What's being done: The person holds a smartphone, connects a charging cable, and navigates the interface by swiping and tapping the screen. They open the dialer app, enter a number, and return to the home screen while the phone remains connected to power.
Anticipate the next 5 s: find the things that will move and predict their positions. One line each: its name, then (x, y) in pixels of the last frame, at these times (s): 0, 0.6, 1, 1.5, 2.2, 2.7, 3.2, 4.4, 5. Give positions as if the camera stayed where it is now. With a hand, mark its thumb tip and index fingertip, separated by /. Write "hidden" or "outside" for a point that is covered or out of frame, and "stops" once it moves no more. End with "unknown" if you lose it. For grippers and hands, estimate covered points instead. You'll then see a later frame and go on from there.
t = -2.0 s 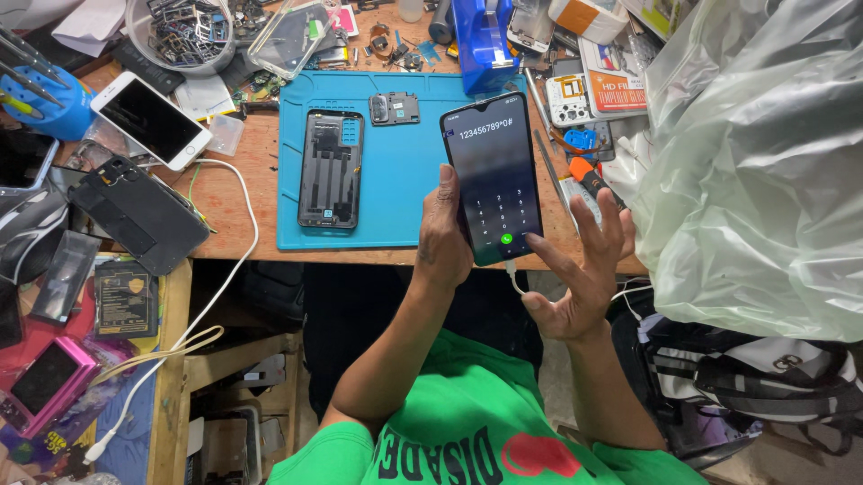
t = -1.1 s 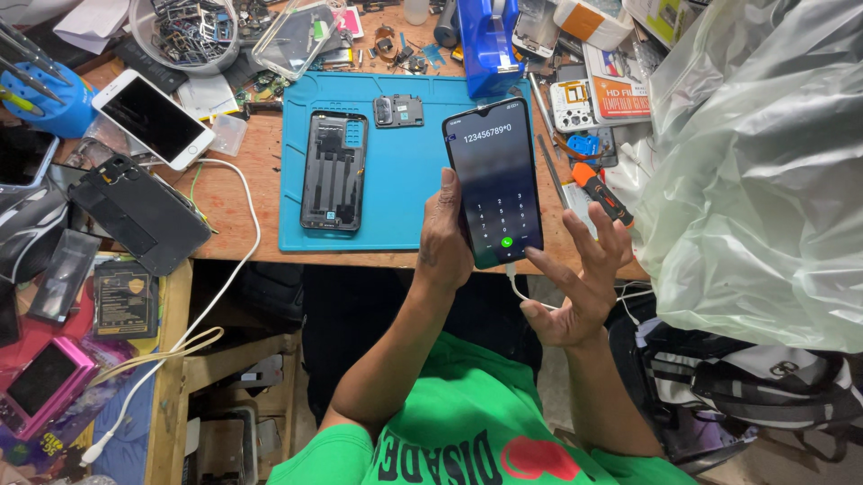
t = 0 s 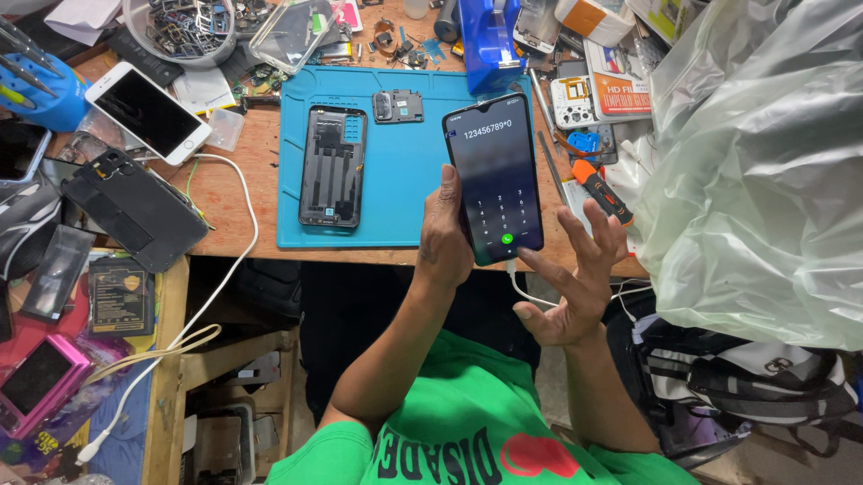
black smartphone with back cover removed: (494, 179) (497, 179) (497, 181) (516, 195) (510, 192) (506, 190) (510, 206) (587, 157) (586, 160)
white charging cable: (520, 292) (523, 293) (521, 293) (522, 306) (525, 307) (524, 308) (537, 313) (597, 274) (597, 275)
left hand: (443, 166)/(500, 173) (446, 169)/(501, 178) (448, 169)/(500, 177) (465, 176)/(520, 183) (457, 171)/(513, 188) (452, 172)/(507, 189) (485, 191)/(514, 189) (434, 202)/(466, 204) (436, 203)/(466, 204)
right hand: (515, 306)/(519, 252) (509, 306)/(517, 248) (523, 303)/(530, 252) (508, 279)/(518, 222) (530, 286)/(536, 236) (541, 249)/(565, 193) (527, 244)/(527, 213) (595, 185)/(606, 166) (595, 186)/(606, 168)

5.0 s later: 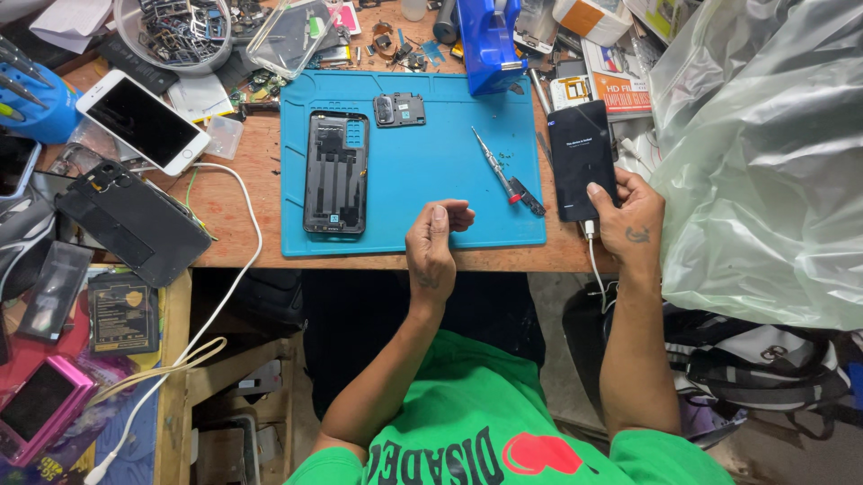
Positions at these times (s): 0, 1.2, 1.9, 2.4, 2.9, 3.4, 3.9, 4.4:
black smartphone with back cover removed: (583, 160) (582, 163) (567, 165) (567, 165) (568, 166) (568, 165) (574, 161) (536, 208)
white charging cable: (596, 273) (596, 279) (584, 238) (589, 253) (593, 267) (588, 270) (603, 268) (595, 283)
left hand: (437, 207)/(467, 207) (437, 210)/(465, 208) (441, 214)/(465, 210) (442, 215)/(466, 211) (442, 216)/(465, 212) (442, 217)/(465, 213) (457, 215)/(477, 212) (547, 227)/(521, 178)
right hand: (592, 186)/(601, 168) (556, 206)/(616, 175) (561, 232)/(633, 187) (569, 210)/(617, 175) (574, 210)/(603, 178) (570, 205)/(605, 170) (594, 185)/(602, 169) (541, 239)/(560, 224)

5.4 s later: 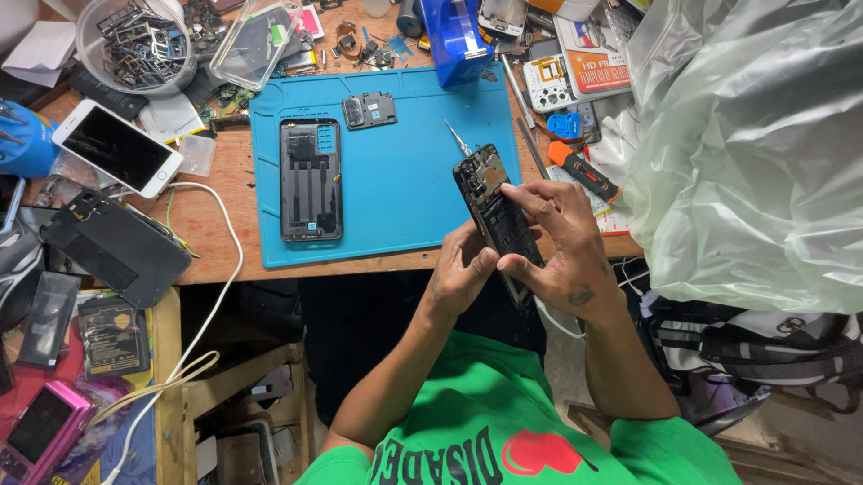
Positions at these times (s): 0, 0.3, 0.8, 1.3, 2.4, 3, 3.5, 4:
black smartphone with back cover removed: (499, 216) (502, 219) (508, 224) (497, 193) (488, 201) (474, 192) stops
white charging cable: (552, 321) (553, 328) (541, 329) (538, 302) (515, 305) (519, 297) (508, 288) (506, 287)
left hand: (488, 256)/(516, 209) (498, 257)/(522, 225) (519, 248)/(501, 195) (508, 225)/(467, 187) (460, 235)/(452, 195) (457, 211)/(453, 190) (459, 216)/(451, 188) (459, 220)/(455, 201)
right hand: (495, 270)/(507, 189) (501, 280)/(506, 190) (518, 271)/(512, 189) (568, 211)/(510, 181) (503, 262)/(496, 195) (509, 235)/(497, 203) (498, 243)/(498, 199) (496, 246)/(493, 202)

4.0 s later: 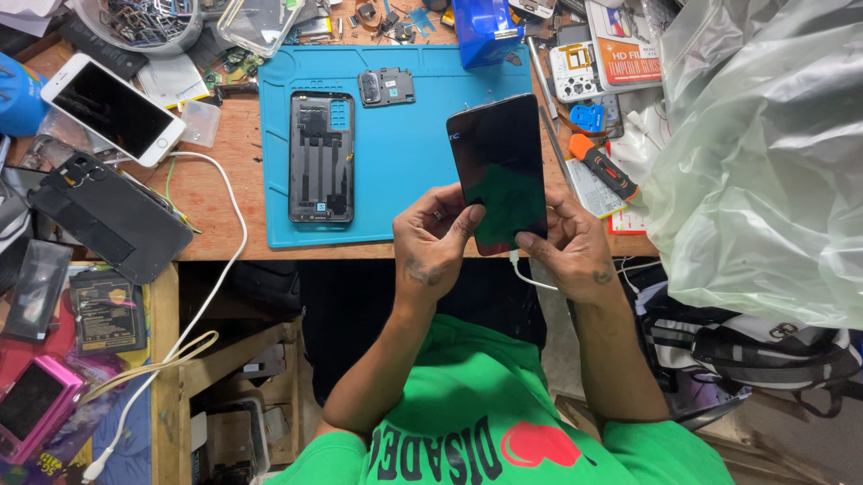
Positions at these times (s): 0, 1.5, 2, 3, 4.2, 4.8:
black smartphone with back cover removed: (499, 174) (494, 201) (498, 204) (503, 204) (509, 202) (489, 184)
white charging cable: (527, 280) (536, 307) (538, 310) (536, 308) (538, 307) (522, 297)
left hand: (485, 208)/(481, 189) (542, 251)/(493, 185) (544, 260)/(503, 190) (546, 264)/(502, 188) (547, 251)/(487, 184) (458, 209)/(465, 177)
right hand: (519, 237)/(518, 191) (541, 213)/(535, 205) (537, 220)/(536, 214) (542, 223)/(540, 217) (555, 210)/(545, 208) (512, 240)/(520, 180)

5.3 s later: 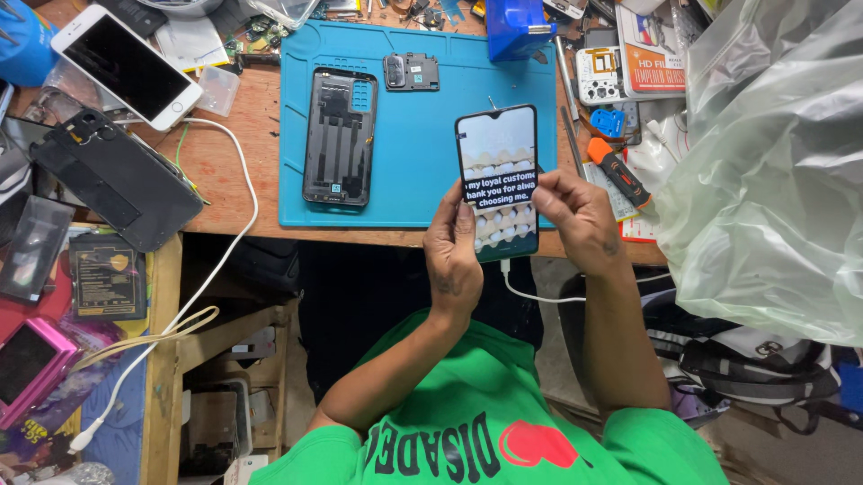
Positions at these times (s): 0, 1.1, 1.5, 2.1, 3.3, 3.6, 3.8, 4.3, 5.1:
black smartphone with back cover removed: (499, 183) (498, 185) (498, 185) (493, 190) (479, 224) (486, 220) (488, 222) (508, 218) (552, 190)
white charging cable: (523, 295) (528, 296) (528, 294) (528, 278) (546, 296) (549, 304) (551, 309) (557, 322) (549, 295)
left hand: (465, 205)/(473, 175) (461, 203)/(469, 170) (462, 205)/(471, 172) (471, 206)/(473, 172) (506, 284)/(500, 173) (512, 283)/(505, 194) (511, 285)/(511, 206) (551, 268)/(517, 191) (584, 243)/(497, 153)
right hand: (539, 195)/(528, 194) (518, 237)/(518, 192) (519, 219)/(518, 195) (514, 226)/(527, 203) (494, 328)/(515, 220) (537, 310)/(498, 196) (541, 307)/(492, 195) (587, 262)/(515, 194) (605, 211)/(555, 166)

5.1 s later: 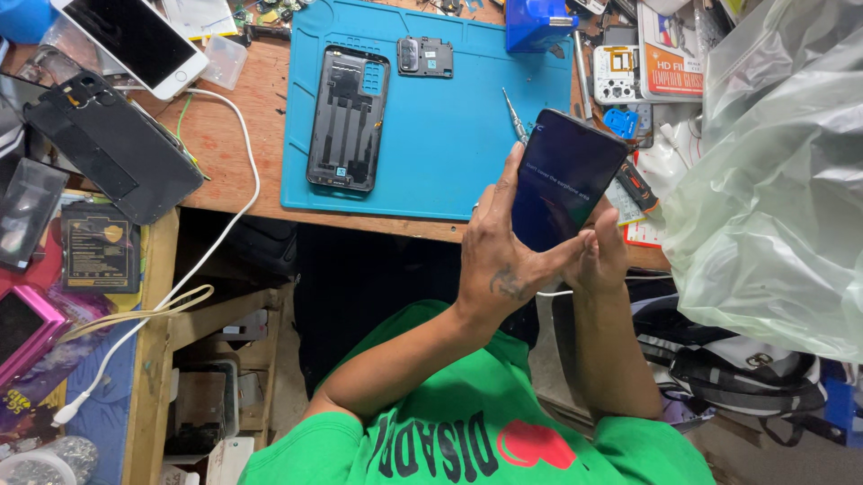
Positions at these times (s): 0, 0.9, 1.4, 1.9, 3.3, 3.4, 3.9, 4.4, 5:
black smartphone with back cover removed: (564, 186) (575, 201) (564, 200) (568, 202) (548, 179) stops
white charging cable: (553, 294) (556, 314) (556, 314) (559, 313) hidden hidden hidden hidden hidden
left hand: (593, 242)/(510, 143) (536, 205)/(542, 167) (533, 202)/(533, 168) (557, 226)/(532, 152) (562, 210)/(527, 112) (560, 209)/(526, 111) (551, 209)/(527, 115) stops
right hand: (617, 210)/(567, 161) (630, 191)/(584, 194) (624, 186)/(559, 161) (628, 194)/(553, 170) (574, 231)/(551, 176) (570, 231)/(549, 179) (558, 229)/(548, 183) stops

